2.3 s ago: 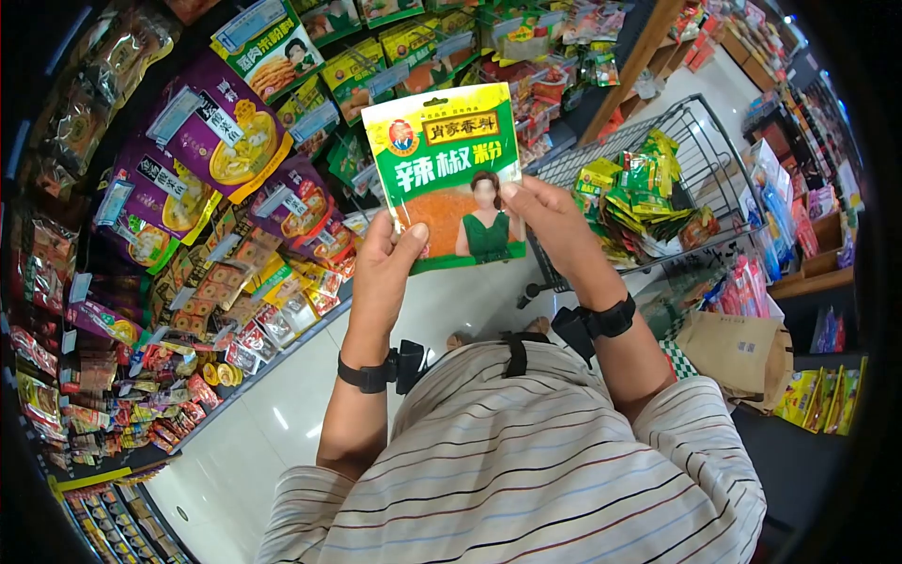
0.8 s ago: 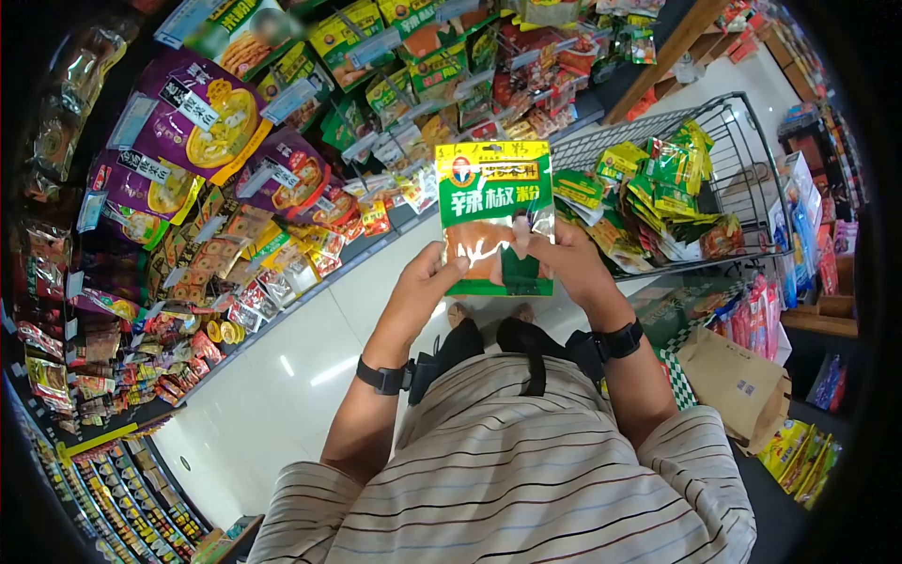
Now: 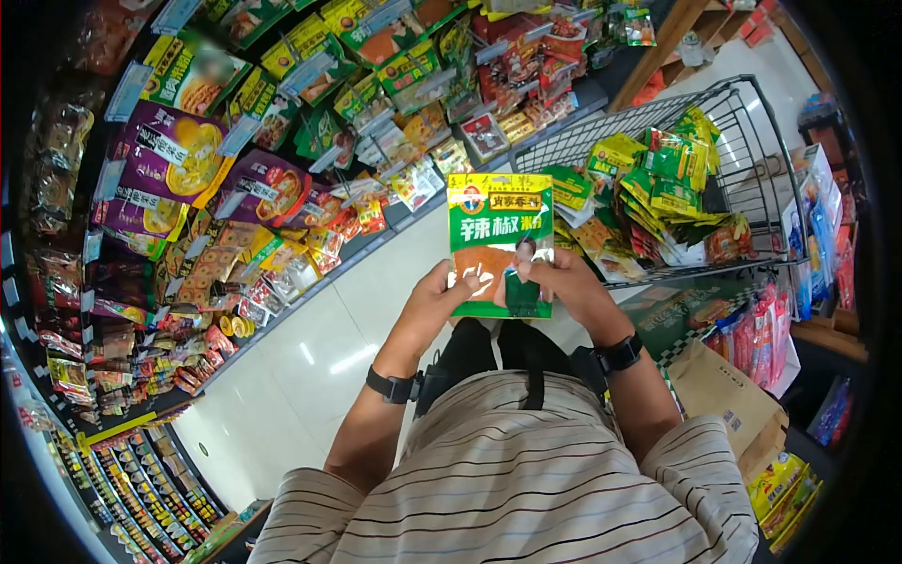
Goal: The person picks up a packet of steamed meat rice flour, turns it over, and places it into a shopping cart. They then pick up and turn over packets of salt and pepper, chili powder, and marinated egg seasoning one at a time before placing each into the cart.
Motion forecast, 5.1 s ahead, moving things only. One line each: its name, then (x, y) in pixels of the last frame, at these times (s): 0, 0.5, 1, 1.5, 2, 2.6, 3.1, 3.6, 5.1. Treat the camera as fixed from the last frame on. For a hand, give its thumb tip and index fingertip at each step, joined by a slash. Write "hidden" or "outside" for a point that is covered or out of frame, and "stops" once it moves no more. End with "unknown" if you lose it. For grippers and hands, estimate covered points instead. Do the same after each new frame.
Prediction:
green and yellow chili powder packet: (500, 245) (528, 241) (539, 249) (517, 257) (464, 250) (405, 177) (392, 119) (410, 101) (352, 99)
left hand: (475, 279)/(478, 261) (498, 270)/(499, 258) (509, 267)/(511, 257) (482, 277)/(484, 265) (432, 266)/(438, 264) (376, 189)/(385, 187) (368, 137)/(376, 131) (369, 128)/(373, 119) (328, 112)/(347, 103)
right hand: (526, 265)/(520, 269) (553, 261)/(544, 261) (565, 267)/(556, 269) (548, 274)/(535, 274) (493, 261)/(484, 262) (422, 176)/(423, 187) (417, 117)/(415, 128) (431, 108)/(426, 111) (404, 103)/(404, 101)

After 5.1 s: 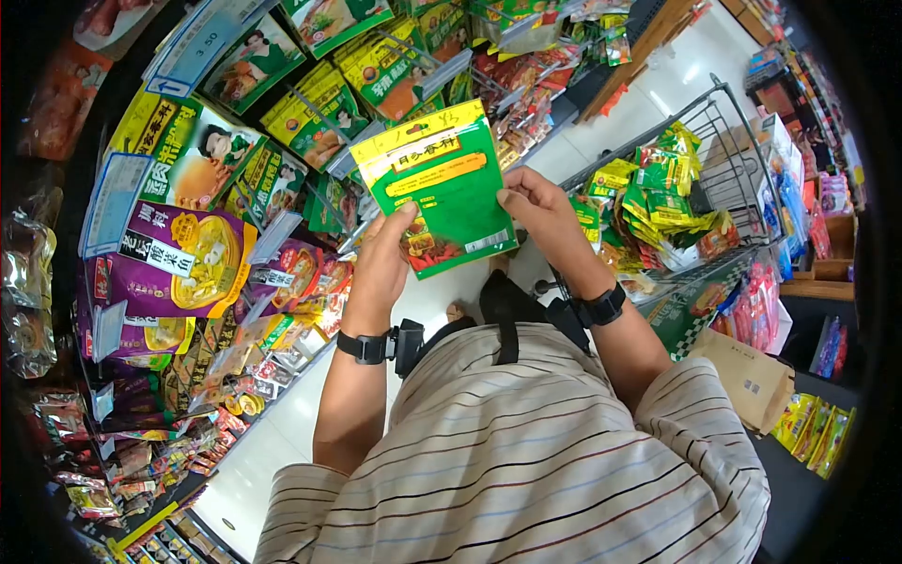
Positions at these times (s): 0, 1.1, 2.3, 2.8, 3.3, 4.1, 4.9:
green and yellow chili powder packet: (434, 189) (448, 163) (471, 148) (467, 145) (471, 147) (481, 167) (479, 184)
left hand: (409, 207)/(423, 191) (429, 175)/(442, 173) (432, 140)/(433, 140) (430, 139)/(432, 139) (433, 146)/(436, 140) (445, 180)/(453, 188) (435, 194)/(443, 193)
right hand: (502, 196)/(496, 191) (509, 163)/(507, 150) (494, 136)/(489, 151) (496, 122)/(486, 134) (501, 119)/(492, 131) (520, 142)/(513, 159) (525, 157)/(512, 178)

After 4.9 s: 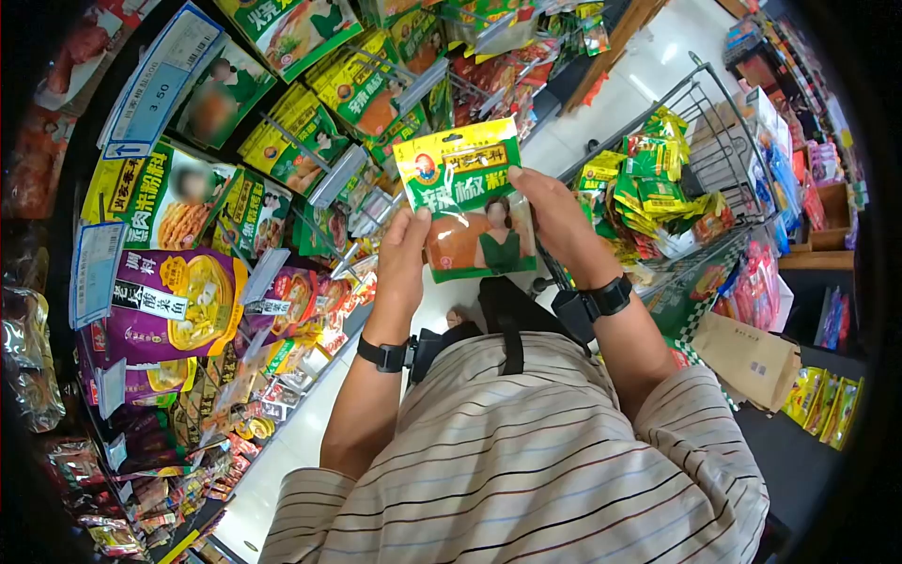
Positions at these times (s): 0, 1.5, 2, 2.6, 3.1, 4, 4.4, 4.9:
green and yellow chili powder packet: (468, 200) (426, 133) (422, 130) (396, 112) (387, 116) (370, 95) stops
green and yellow marinated egg seasoning packet: hidden hidden hidden hidden (664, 199) (664, 199) (664, 199) (642, 198)
left hand: (423, 213)/(432, 211) (411, 147)/(414, 143) (407, 139)/(412, 135) (375, 121)/(384, 125) (364, 116)/(355, 119) (504, 263)/(502, 262) (563, 281)/(552, 282) (574, 287)/(564, 289)
right hand: (513, 168)/(502, 190) (454, 84)/(440, 92) (445, 79)/(437, 90) (404, 67)/(405, 75) (545, 173)/(533, 173) (661, 241)/(655, 242) (673, 212)/(668, 214) (664, 201)/(658, 204)

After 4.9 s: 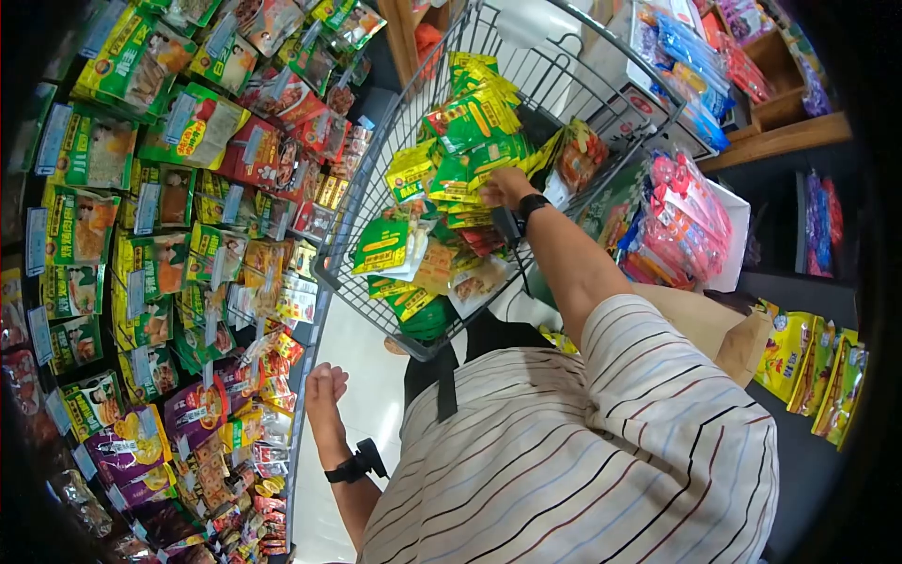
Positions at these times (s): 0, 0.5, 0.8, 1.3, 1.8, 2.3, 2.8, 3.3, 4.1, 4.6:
green and yellow marinated egg seasoning packet: (467, 179) (464, 180) (408, 216) (254, 321) (245, 364) (248, 407) (246, 501) (257, 525) (277, 519) (288, 502)
left hand: (322, 370)/(329, 366) (326, 362)/(329, 356) (384, 315)/(342, 270) (245, 357)/(270, 329) (235, 400)/(257, 372) (247, 439)/(264, 417) (246, 519)/(253, 502) (258, 540)/(262, 526) (279, 536)/(280, 519) (288, 521)/(295, 504)
right hand: (492, 172)/(490, 176) (490, 151)/(486, 163) (423, 198)/(423, 224) outside unknown

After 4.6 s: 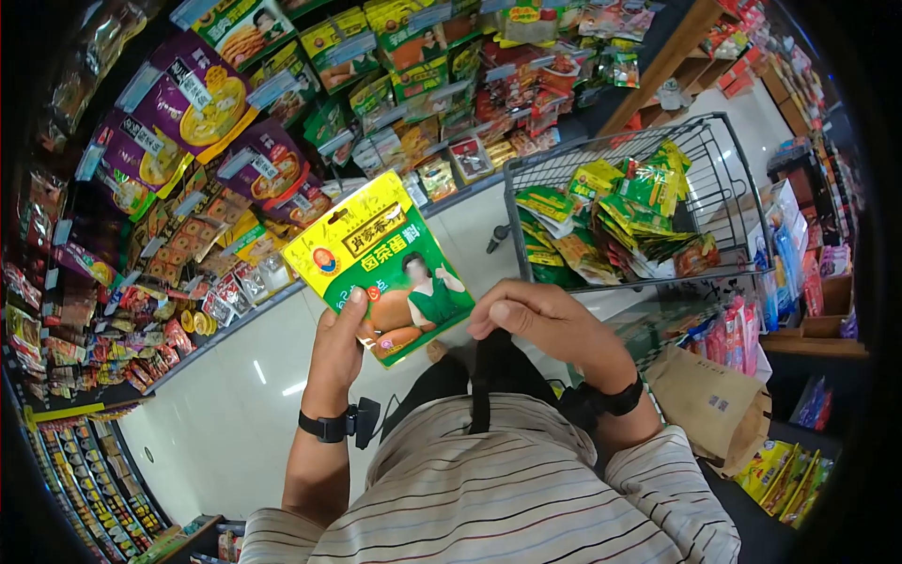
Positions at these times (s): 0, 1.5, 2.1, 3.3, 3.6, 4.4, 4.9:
green and yellow marinated egg seasoning packet: (381, 268) (479, 219) (477, 215) (517, 199) (524, 193) (477, 172) (400, 135)
left hand: (356, 287)/(379, 281) (459, 230)/(467, 233) (457, 228)/(463, 225) (503, 206)/(505, 204) (509, 201)/(509, 200) (458, 178)/(466, 177) (372, 137)/(383, 140)
right hand: (498, 303)/(485, 324) (523, 212)/(523, 228) (522, 207)/(519, 220) (547, 199)/(533, 204) (554, 185)/(539, 198) (509, 161)/(496, 174) (428, 118)/(419, 136)

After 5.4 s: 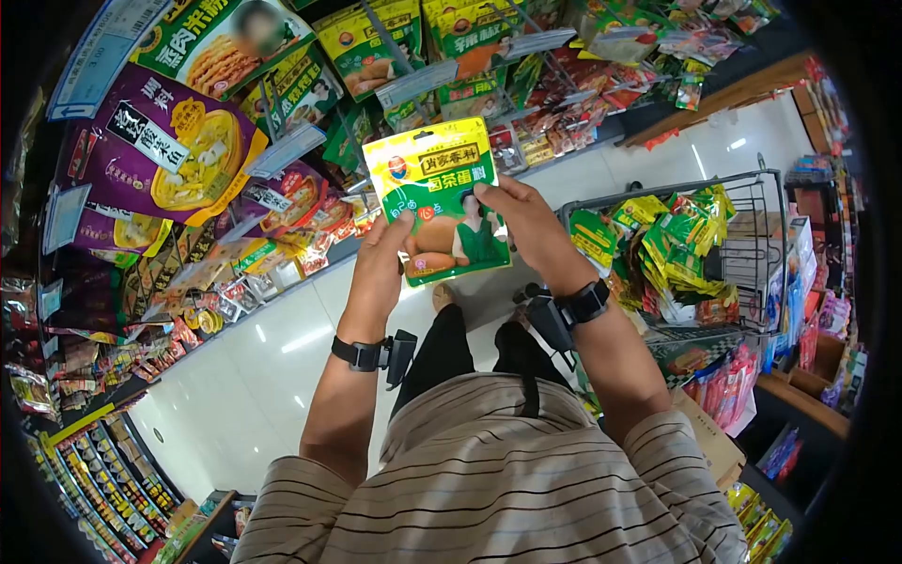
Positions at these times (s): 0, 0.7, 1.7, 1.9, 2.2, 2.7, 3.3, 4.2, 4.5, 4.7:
green and yellow marinated egg seasoning packet: (440, 202) (424, 200) (389, 223) (390, 223) (388, 224) (387, 222) (420, 180) (405, 114) (384, 83) (372, 61)
left hand: (405, 215)/(418, 211) (396, 204)/(409, 209) (388, 199)/(443, 181) (388, 197)/(450, 181) (392, 198)/(450, 185) (389, 203)/(439, 187) (387, 181)/(397, 181) (370, 119)/(379, 114) (350, 88)/(360, 100) (343, 71)/(352, 75)
right hand: (481, 189)/(467, 192) (447, 195)/(436, 194) (478, 249)/(463, 253) (483, 244)/(471, 250) (480, 242)/(469, 253) (456, 244)/(450, 247) (449, 181)/(439, 180) (440, 104)/(434, 114) (432, 90)/(428, 93) (455, 121)/(453, 119)

